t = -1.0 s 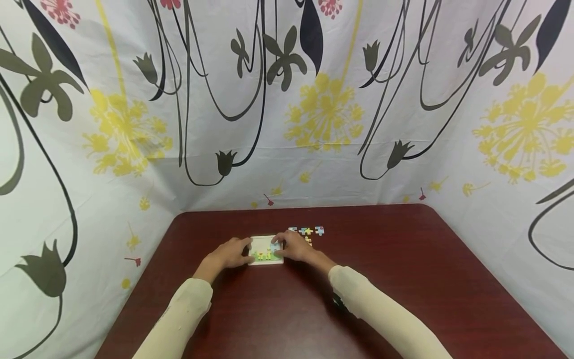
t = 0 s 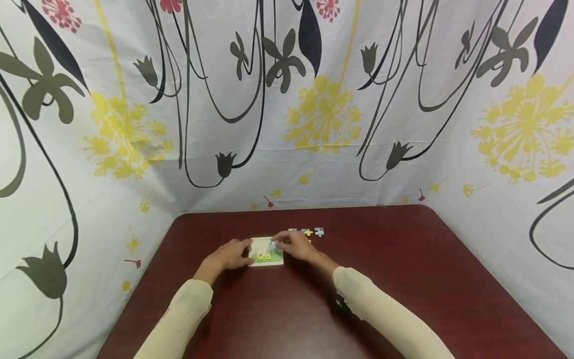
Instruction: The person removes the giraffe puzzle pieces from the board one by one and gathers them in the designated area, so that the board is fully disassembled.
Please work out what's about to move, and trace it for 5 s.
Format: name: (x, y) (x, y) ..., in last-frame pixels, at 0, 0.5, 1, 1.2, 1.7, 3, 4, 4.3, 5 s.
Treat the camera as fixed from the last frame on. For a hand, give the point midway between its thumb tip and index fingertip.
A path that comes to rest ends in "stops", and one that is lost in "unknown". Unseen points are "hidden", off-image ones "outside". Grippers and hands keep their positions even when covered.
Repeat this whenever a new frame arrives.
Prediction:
light blue puzzle piece: (274, 245) (285, 241) (298, 237) (305, 238) (316, 239) hidden (320, 243) stops
right hand: (279, 243) (290, 238) (305, 234) (311, 234) (322, 236) (318, 240) (280, 247) (270, 250) (268, 256)

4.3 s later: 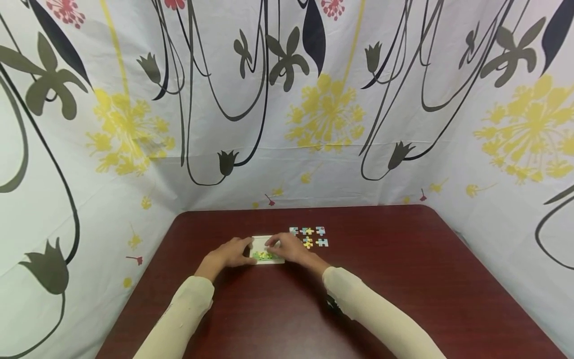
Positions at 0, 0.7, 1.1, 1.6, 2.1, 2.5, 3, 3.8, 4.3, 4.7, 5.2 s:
green corner puzzle piece: (257, 256) (257, 256) (257, 256) (257, 256) (256, 255) (256, 254) (261, 251) (293, 248) (295, 252) stops
right hand: (271, 248) (269, 255) (268, 255) (267, 255) (267, 254) (265, 254) (270, 248) (301, 246) (304, 250) (304, 251) (296, 250)

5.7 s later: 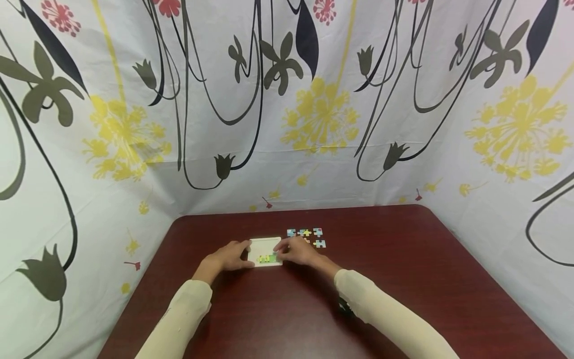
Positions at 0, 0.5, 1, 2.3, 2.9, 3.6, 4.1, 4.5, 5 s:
yellow and green puzzle piece: (265, 258) (265, 258) (264, 258) (267, 256) (282, 251) (296, 247) (305, 251) stops
right hand: (281, 255) (274, 256) (273, 259) (277, 254) (292, 249) (306, 246) (314, 250) stops

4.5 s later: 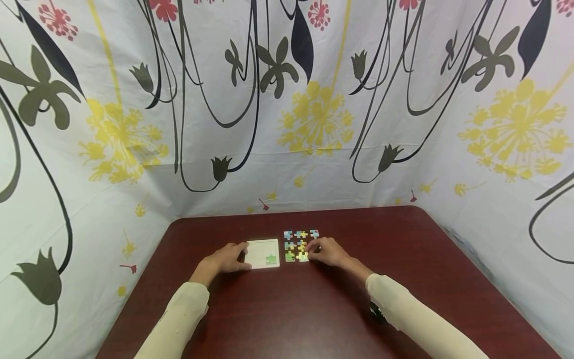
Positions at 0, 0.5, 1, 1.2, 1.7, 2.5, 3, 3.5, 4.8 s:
green corner puzzle piece: (271, 259) (271, 259) (271, 259) (271, 259) (271, 259) (271, 260) (271, 258) (289, 254) (318, 255)
right hand: (312, 254) (310, 254) (298, 255) (295, 255) (283, 259) (277, 258) (278, 254) (295, 249) (326, 251)

